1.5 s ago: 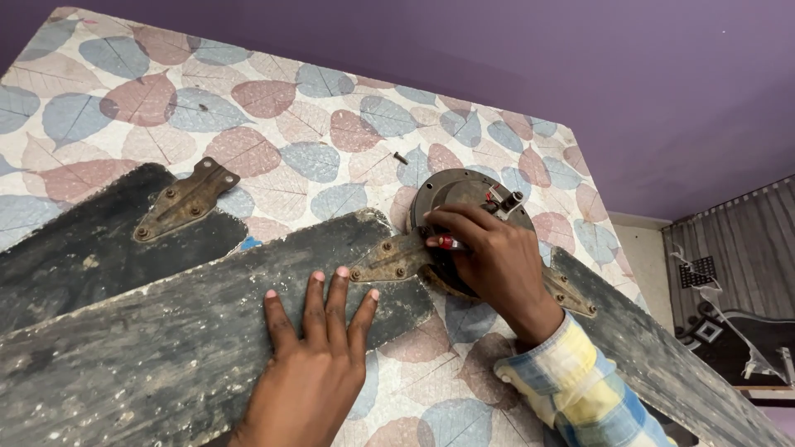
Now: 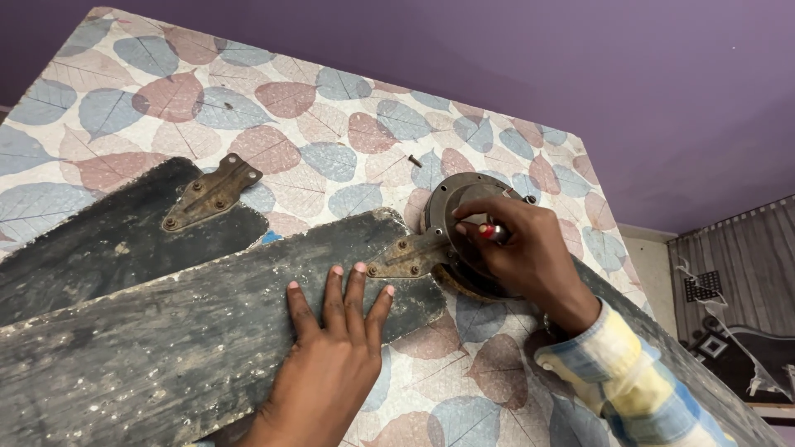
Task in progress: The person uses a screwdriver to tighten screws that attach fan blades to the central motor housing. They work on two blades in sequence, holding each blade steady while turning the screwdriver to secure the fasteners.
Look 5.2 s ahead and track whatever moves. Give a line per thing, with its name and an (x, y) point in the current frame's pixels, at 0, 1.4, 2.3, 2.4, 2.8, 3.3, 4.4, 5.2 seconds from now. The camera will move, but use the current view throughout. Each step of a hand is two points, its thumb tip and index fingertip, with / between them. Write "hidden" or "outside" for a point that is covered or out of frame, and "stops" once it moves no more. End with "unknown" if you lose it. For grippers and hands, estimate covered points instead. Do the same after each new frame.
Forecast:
red-capped tester screwdriver: (492, 232) (518, 189) (562, 193) (569, 213) (564, 203) (548, 207) (492, 226) (484, 234)
worn dark fan blade with metal bracket: (205, 330) (159, 270) (178, 236) (212, 248) (176, 236) (179, 251) (231, 291) (256, 297)
small metal screw: hidden hidden hidden hidden hidden hidden (461, 212) (454, 226)
left hand: (355, 338)/(386, 282) (309, 304)/(378, 238) (332, 280)/(417, 230) (349, 295)/(441, 251) (328, 300)/(420, 250) (320, 319)/(404, 256) (369, 324)/(409, 279) (382, 327)/(413, 286)
right hand: (470, 232)/(461, 215) (482, 173)/(482, 152) (522, 177)/(528, 158) (527, 194)/(533, 175) (522, 183)/(528, 165) (513, 189)/(514, 169) (481, 223)/(468, 207) (471, 231)/(460, 221)

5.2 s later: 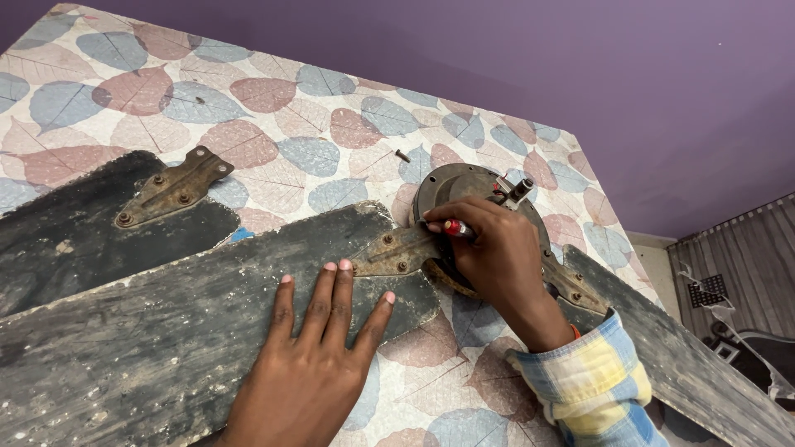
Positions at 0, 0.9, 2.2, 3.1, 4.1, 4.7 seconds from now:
red-capped tester screwdriver: (457, 228) (464, 232) (458, 229) (523, 212) (509, 203) (490, 210)
worn dark fan blade with metal bracket: (193, 325) (210, 322) (221, 331) stops
left hand: (350, 346)/(382, 295) (355, 344)/(389, 295) (363, 346)/(388, 292) (367, 344)/(392, 292) (366, 345)/(392, 295) (375, 346)/(393, 294)
right hand: (443, 227)/(429, 217) (445, 234)/(437, 223) (450, 231)/(432, 221) (493, 195)/(488, 198) (502, 197)/(549, 163) (485, 216)/(526, 189)

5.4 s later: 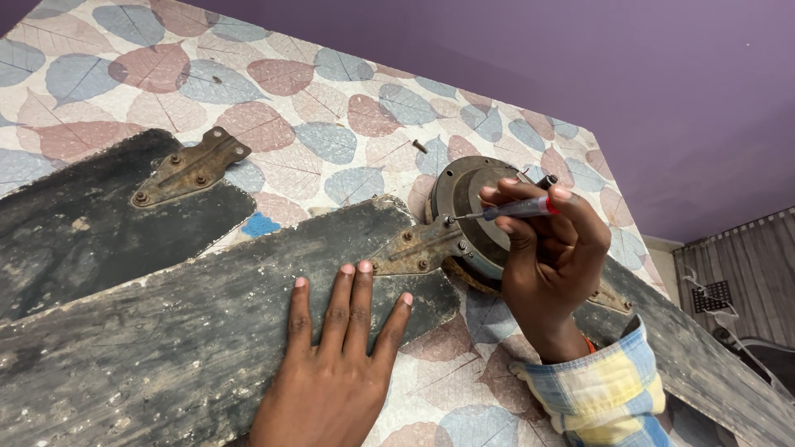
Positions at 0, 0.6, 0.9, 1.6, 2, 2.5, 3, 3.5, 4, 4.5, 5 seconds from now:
red-capped tester screwdriver: (512, 210) (518, 205) (516, 208) (507, 209) (509, 211) (483, 230) (550, 227) (489, 250) hidden hidden hidden
worn dark fan blade with metal bracket: (214, 323) (215, 323) (217, 323) (218, 324) (220, 324) (218, 324) (218, 323) (200, 322) (196, 327) (207, 315) (230, 316)
left hand: (377, 355)/(400, 297) (377, 353)/(402, 296) (379, 353)/(404, 297) (373, 350)/(403, 297) (375, 352)/(401, 300) (376, 356)/(400, 300) (383, 355)/(404, 295) (380, 385)/(381, 297) (343, 351)/(341, 297) (333, 339)/(324, 289) (389, 315)/(375, 237)
right hand: (515, 213)/(550, 194) (524, 212)/(568, 175) (522, 214)/(559, 174) (514, 214)/(541, 183) (510, 215)/(551, 180) (480, 240)/(503, 218) (547, 227)/(579, 200) (462, 230)/(459, 214) (427, 253)/(406, 239) (401, 238)/(401, 227) (401, 252)/(402, 239)

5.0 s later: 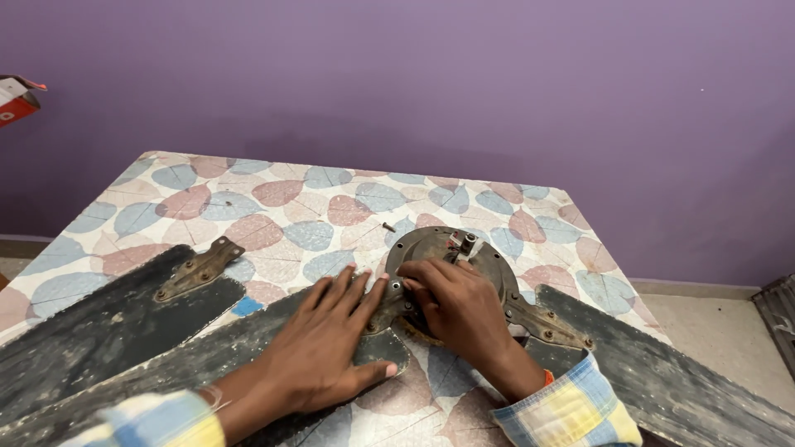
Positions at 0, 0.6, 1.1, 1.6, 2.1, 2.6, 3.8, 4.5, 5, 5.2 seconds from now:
red-capped tester screwdriver: hidden hidden hidden hidden hidden hidden (478, 352) (486, 369) stops
worn dark fan blade with metal bracket: (205, 379) (225, 401) (237, 404) (250, 417) (250, 411) (253, 431) outside outside stops
left hand: (399, 365)/(376, 276) (413, 368)/(380, 293) (393, 432)/(394, 314) outside/(407, 332) (390, 443)/(406, 328) (391, 441)/(403, 329) outside/(443, 375) outside/(452, 380) outside/(452, 379) (445, 441)/(454, 377)
right hand: (405, 286)/(404, 271) (412, 287)/(411, 273) (424, 300)/(424, 289) (434, 316)/(433, 305) (435, 317)/(433, 308) (432, 318)/(432, 307) (468, 366)/(470, 356) (470, 374)/(467, 364) stops

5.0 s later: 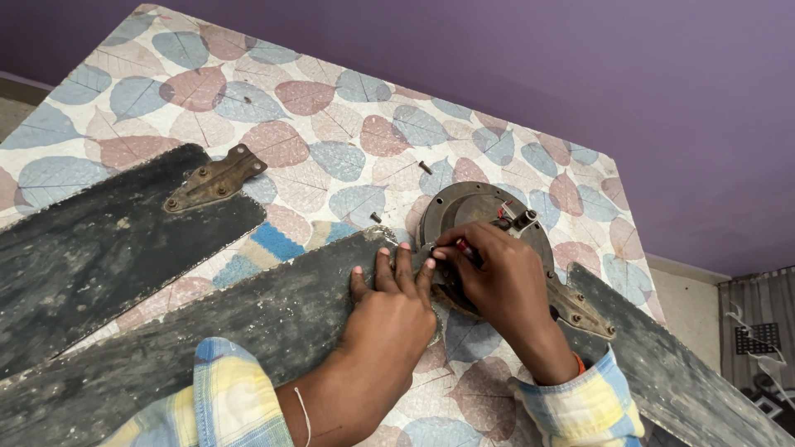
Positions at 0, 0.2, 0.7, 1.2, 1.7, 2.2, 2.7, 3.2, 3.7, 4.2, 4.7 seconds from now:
red-capped tester screwdriver: (467, 250) (464, 252) (451, 243) (482, 237) (520, 230) (570, 221) (500, 212) (494, 207) (486, 202) (479, 202) (470, 211)
left hand: (390, 340)/(422, 258) (395, 329)/(425, 256) (398, 326)/(427, 253) (398, 324)/(427, 249) (398, 323)/(428, 249) (406, 308)/(431, 249) (404, 307)/(429, 249) (411, 305)/(430, 247) (406, 308)/(430, 246) (398, 307)/(428, 245) (399, 313)/(427, 244)
right hand: (443, 252)/(445, 242) (448, 252)/(444, 243) (447, 244)/(442, 239) (437, 242)/(451, 237) (433, 246)/(454, 233) (587, 216)/(589, 204) (504, 198)/(507, 180) (503, 200)/(515, 167) (503, 203)/(507, 155) (497, 204)/(492, 156) (485, 203)/(479, 166)

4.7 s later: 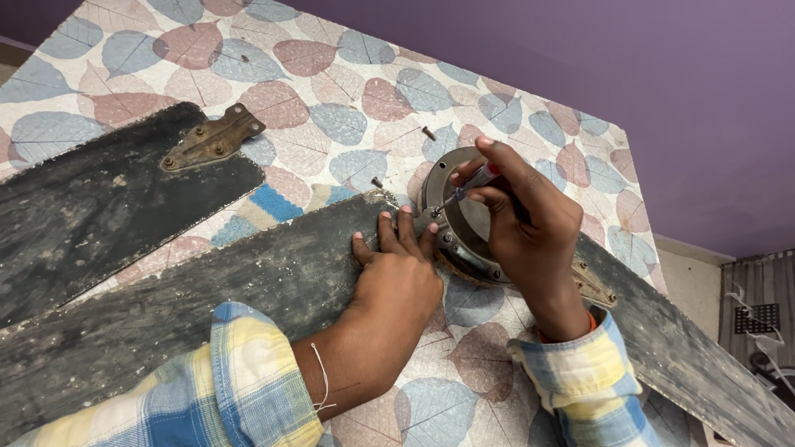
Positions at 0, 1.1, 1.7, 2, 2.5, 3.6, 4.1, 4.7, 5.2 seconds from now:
red-capped tester screwdriver: (470, 185) (463, 170) (473, 169) (465, 179) (465, 173) (477, 177) (477, 176) (467, 171) (483, 169)
left hand: (397, 288)/(426, 220) (405, 277)/(426, 218) (412, 274)/(423, 217) (405, 277)/(418, 221) (402, 273)/(421, 218) (406, 277)/(425, 220) (410, 277)/(425, 220) stops
right hand: (485, 178)/(481, 138) (472, 166)/(483, 123) (463, 157)/(492, 118) (468, 167)/(487, 141) (483, 161)/(494, 141) (485, 165)/(501, 147) (497, 167)/(515, 161) (481, 166)/(488, 127) (476, 156)/(510, 123)

